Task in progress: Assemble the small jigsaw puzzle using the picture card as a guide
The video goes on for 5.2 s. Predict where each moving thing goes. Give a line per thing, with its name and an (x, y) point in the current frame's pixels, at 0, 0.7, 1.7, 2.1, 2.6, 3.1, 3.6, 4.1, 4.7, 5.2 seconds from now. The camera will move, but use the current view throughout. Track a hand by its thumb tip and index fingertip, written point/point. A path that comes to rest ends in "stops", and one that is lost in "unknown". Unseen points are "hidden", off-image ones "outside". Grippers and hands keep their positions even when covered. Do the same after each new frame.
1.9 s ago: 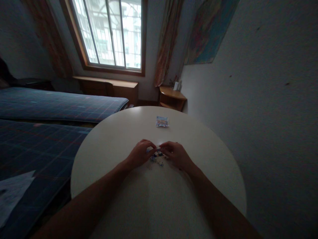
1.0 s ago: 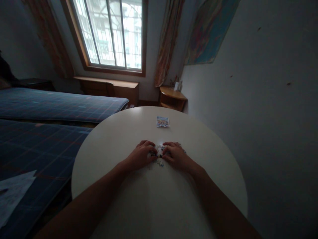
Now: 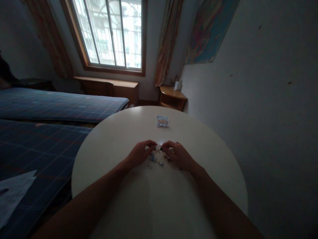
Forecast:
pile of small jigsaw puzzle pieces: (158, 157) (157, 155) (156, 155) (159, 155) (163, 155) (156, 154) (170, 155) (174, 155) (173, 154) (169, 155)
left hand: (154, 147)/(157, 146) (149, 153)/(150, 149) (150, 152)/(152, 149) (148, 145)/(150, 144) (159, 161)/(158, 143) (158, 159)/(158, 144) (163, 160)/(165, 147) (168, 153)/(169, 151) (162, 147)/(164, 144) (163, 156)/(166, 147)
right hand: (163, 149)/(161, 149) (158, 166)/(155, 156) (157, 157)/(155, 151) (166, 152)/(162, 148) (169, 170)/(167, 145) (160, 146)/(159, 146) (176, 134)/(172, 136) (176, 141)/(173, 139) (175, 155)/(174, 144) (171, 148)/(168, 145)

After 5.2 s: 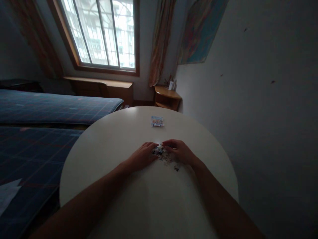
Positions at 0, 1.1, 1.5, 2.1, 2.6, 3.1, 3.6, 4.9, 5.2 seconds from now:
pile of small jigsaw puzzle pieces: (162, 155) (170, 158) (165, 155) (146, 142) (128, 135) (126, 135) (124, 135) (123, 134) (127, 135)
left hand: (157, 156)/(160, 147) (171, 172)/(168, 148) (191, 169)/(183, 148) (161, 142)/(159, 134) (144, 137)/(145, 130) (140, 137)/(138, 129) (149, 137)/(149, 131) (140, 134)/(143, 133) (149, 151)/(155, 145)
right hand: (165, 148)/(162, 145) (181, 133)/(174, 141) (194, 132)/(183, 139) (189, 134)/(180, 141) (187, 134)/(179, 141) (186, 134)/(179, 140) (187, 135)/(179, 141) (178, 136)/(178, 138) (171, 147)/(173, 139)

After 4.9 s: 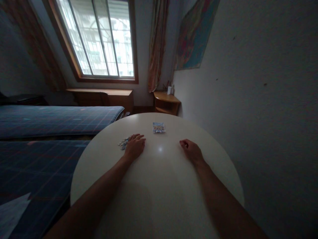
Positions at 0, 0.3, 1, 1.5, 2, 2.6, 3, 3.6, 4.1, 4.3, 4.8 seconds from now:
pile of small jigsaw puzzle pieces: (126, 143) (130, 144) (130, 144) (130, 144) (130, 144) (130, 144) (130, 142) (145, 144) (164, 154) (163, 156) (162, 157)
left hand: (143, 142)/(146, 141) (153, 158)/(158, 151) (151, 159)/(156, 152) (160, 150)/(162, 143) (159, 152)/(160, 144) (160, 152)/(160, 144) (144, 140)/(134, 135) (152, 146)/(148, 138) (169, 160)/(169, 148) (165, 152)/(167, 148) (159, 147)/(159, 148)
right hand: (180, 141)/(179, 143) (173, 152)/(175, 144) (174, 153)/(175, 146) (163, 150)/(163, 142) stops

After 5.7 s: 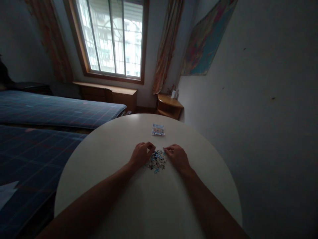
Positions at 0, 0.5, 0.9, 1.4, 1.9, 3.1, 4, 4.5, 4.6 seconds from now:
left hand: (154, 148)/(154, 149) (157, 151)/(158, 150) (151, 145)/(154, 145) (144, 145)/(146, 145) (151, 152)/(153, 153) (148, 146)/(149, 147) (157, 151)/(158, 152) (141, 144)/(142, 145) (140, 145)/(141, 145)
right hand: (166, 149)/(165, 150) (160, 152)/(158, 151) (170, 148)/(168, 148) (169, 152)/(167, 153) (165, 162)/(160, 158) (176, 158)/(174, 158) (160, 152)/(160, 153) (176, 153)/(174, 152) (176, 153)/(174, 152)

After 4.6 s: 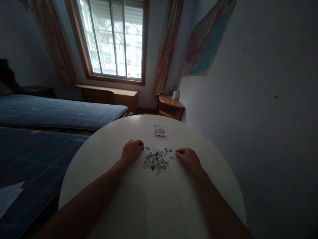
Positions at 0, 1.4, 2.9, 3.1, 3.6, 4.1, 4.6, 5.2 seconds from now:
left hand: (142, 145)/(143, 146) (146, 145)/(146, 145) (151, 152)/(153, 152) (151, 152)/(153, 151) (152, 151)/(156, 151) (153, 151)/(155, 151) (156, 155)/(158, 156) (153, 152)/(155, 152)
right hand: (178, 153)/(176, 153) (169, 154)/(167, 154) (163, 157)/(160, 155) (163, 156)/(160, 152) (166, 150)/(165, 146) (169, 151)/(167, 148) (163, 156)/(161, 156) (165, 155)/(162, 150)

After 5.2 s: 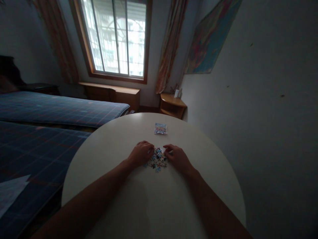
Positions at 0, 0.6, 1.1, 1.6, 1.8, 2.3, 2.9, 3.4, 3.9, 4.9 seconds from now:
left hand: (154, 150)/(155, 150) (155, 151)/(157, 153) (155, 151)/(158, 151) (156, 151)/(158, 151) (154, 149)/(156, 148) (153, 151)/(156, 148) (158, 160)/(161, 155) (157, 156)/(159, 155) (155, 160)/(158, 158) (147, 143)/(148, 144)
right hand: (166, 153)/(163, 148) (167, 150)/(166, 144) (167, 152)/(164, 146) (167, 152)/(165, 148) (168, 153)/(165, 147) (169, 151)/(166, 146) (170, 151)/(166, 146) (165, 155)/(161, 153) (161, 166)/(157, 159) (164, 153)/(161, 152)

